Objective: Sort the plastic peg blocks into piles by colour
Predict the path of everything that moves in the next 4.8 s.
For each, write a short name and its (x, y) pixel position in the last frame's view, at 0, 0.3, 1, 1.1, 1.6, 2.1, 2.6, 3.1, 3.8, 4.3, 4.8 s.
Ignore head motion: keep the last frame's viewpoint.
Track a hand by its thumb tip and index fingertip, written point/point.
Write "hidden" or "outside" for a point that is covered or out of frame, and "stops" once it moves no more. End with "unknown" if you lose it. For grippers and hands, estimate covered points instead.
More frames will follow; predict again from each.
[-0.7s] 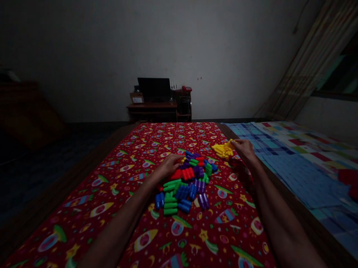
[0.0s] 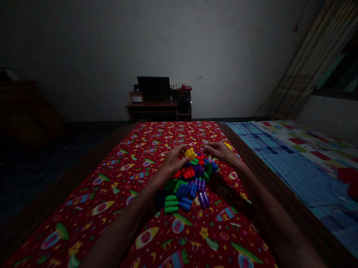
yellow peg block: (190, 154) (210, 141) hidden hidden hidden hidden hidden hidden hidden hidden hidden
yellow peg block: hidden hidden (187, 174) (193, 168) (222, 143) hidden hidden hidden hidden hidden hidden
purple peg block: hidden hidden hidden hidden hidden hidden hidden hidden hidden (186, 163) (198, 151)
green peg block: (155, 181) (155, 181) (155, 181) (155, 181) (155, 181) (155, 181) (155, 181) (154, 182) (137, 198) stops
left hand: (189, 158)/(190, 147) (180, 155)/(183, 148) (178, 166)/(179, 163) (179, 164)/(181, 162) (203, 181)/(207, 174) (177, 165)/(177, 167) (157, 157)/(165, 156) (164, 152)/(171, 149) (150, 166)/(158, 172) stops
right hand: (204, 147)/(204, 155) (212, 144)/(212, 149) (197, 158)/(194, 159) (187, 173)/(183, 172) (220, 144)/(220, 140) (205, 153)/(204, 151) (187, 163)/(183, 157) (187, 147)/(180, 152) (180, 175)/(178, 172) (194, 159)/(191, 161) (195, 162)/(193, 163)

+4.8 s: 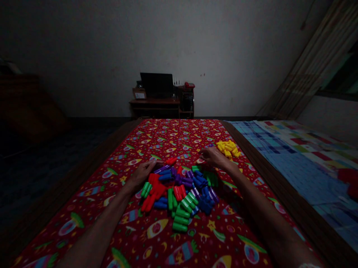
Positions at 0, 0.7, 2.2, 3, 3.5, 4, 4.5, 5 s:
purple peg block: hidden hidden hidden (196, 150) (207, 147) (207, 147) hidden hidden
left hand: (159, 162)/(163, 166) (159, 163)/(164, 166) (173, 168)/(169, 172) (182, 180)/(184, 171) (178, 166)/(177, 160) (177, 174)/(180, 172) (175, 173)/(177, 165) (174, 172)/(175, 169)
right hand: (201, 159)/(199, 160) (193, 176)/(190, 172) (202, 151)/(199, 151) (199, 150)/(195, 147) (182, 173)/(179, 173) (178, 167)/(177, 164) (205, 148)/(201, 145) (182, 185)/(173, 181)

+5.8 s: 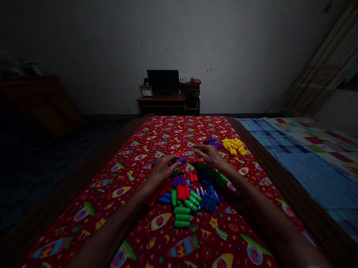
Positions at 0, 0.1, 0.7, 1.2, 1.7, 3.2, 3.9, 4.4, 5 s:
purple peg block: (181, 160) (180, 163) (207, 145) hidden hidden hidden hidden hidden hidden
purple peg block: (178, 181) (178, 181) (180, 173) (182, 166) (207, 147) hidden hidden hidden hidden
purple peg block: hidden hidden hidden hidden hidden (172, 160) (213, 143) hidden hidden
left hand: (181, 163)/(182, 161) (182, 164)/(183, 162) (181, 184)/(184, 176) (181, 171)/(181, 153) (166, 167)/(170, 163) (176, 165)/(178, 151) (191, 190)/(198, 177) (188, 181)/(191, 180) (190, 186)/(194, 173)
right hand: (195, 153)/(193, 150) (186, 162)/(183, 160) (207, 147)/(204, 145) (185, 164)/(187, 170) (211, 145)/(209, 141) (204, 146)/(203, 151) (218, 141)/(215, 141) (208, 148)/(209, 152) (211, 171)/(217, 176)

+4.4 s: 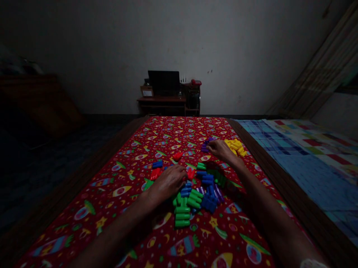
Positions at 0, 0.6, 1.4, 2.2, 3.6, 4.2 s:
left hand: (188, 181)/(191, 180) (191, 186)/(195, 173) (194, 192)/(195, 183) (182, 165)/(184, 159) (167, 162)/(171, 161) (185, 171)/(188, 163)
right hand: (208, 149)/(209, 153) (211, 171)/(217, 176) (213, 152)/(213, 148) (184, 174)/(180, 164) (203, 174)/(199, 170) (195, 176)/(196, 180)

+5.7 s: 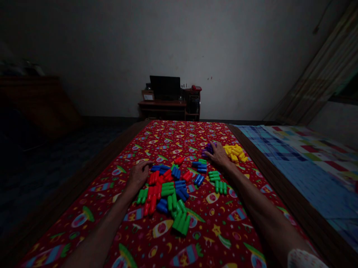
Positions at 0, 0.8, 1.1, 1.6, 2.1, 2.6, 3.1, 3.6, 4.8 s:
green peg block: (181, 224) (181, 224) (181, 224) (181, 224) (181, 224) (180, 239) (181, 196) stops
green peg block: (221, 188) (221, 188) (219, 190) (216, 195) (210, 201) (217, 205) (226, 209) (259, 184) (259, 184)
green peg block: (168, 189) (168, 189) (168, 189) (168, 189) (176, 201) (174, 193) (172, 186) (170, 179) (170, 179)
blue peg block: (199, 180) (199, 180) (199, 180) (192, 182) (198, 201) (200, 205) stops
left hand: (148, 166)/(153, 165) (149, 166)/(154, 166) (150, 166)/(155, 165) (150, 166)/(156, 165) (178, 169)/(183, 166) (178, 242)/(189, 213) (183, 190)/(186, 177) (142, 172)/(147, 168) (147, 175)/(151, 174)
right hand: (206, 151)/(210, 142) (205, 146)/(205, 140) (214, 165)/(210, 159) (194, 159)/(190, 153) (193, 167)/(184, 167) (206, 208)/(200, 187) (220, 187)/(212, 173) (233, 177)/(231, 173) (201, 176)/(197, 168)

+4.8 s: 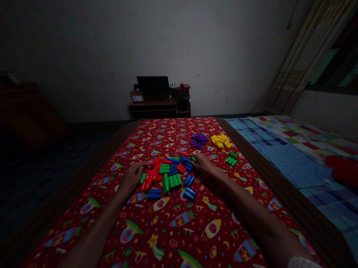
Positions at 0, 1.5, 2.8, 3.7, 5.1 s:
green peg block: (193, 159) (208, 157) hidden hidden hidden
green peg block: (164, 169) (164, 169) (164, 169) (171, 172) hidden
left hand: (143, 167)/(147, 167) (174, 187)/(177, 180) (168, 185)/(170, 182) (172, 175)/(173, 172) (140, 179)/(147, 173)
right hand: (192, 163)/(188, 157) (207, 162)/(211, 163) (226, 151)/(227, 153) (229, 151)/(230, 151) (235, 150)/(232, 150)

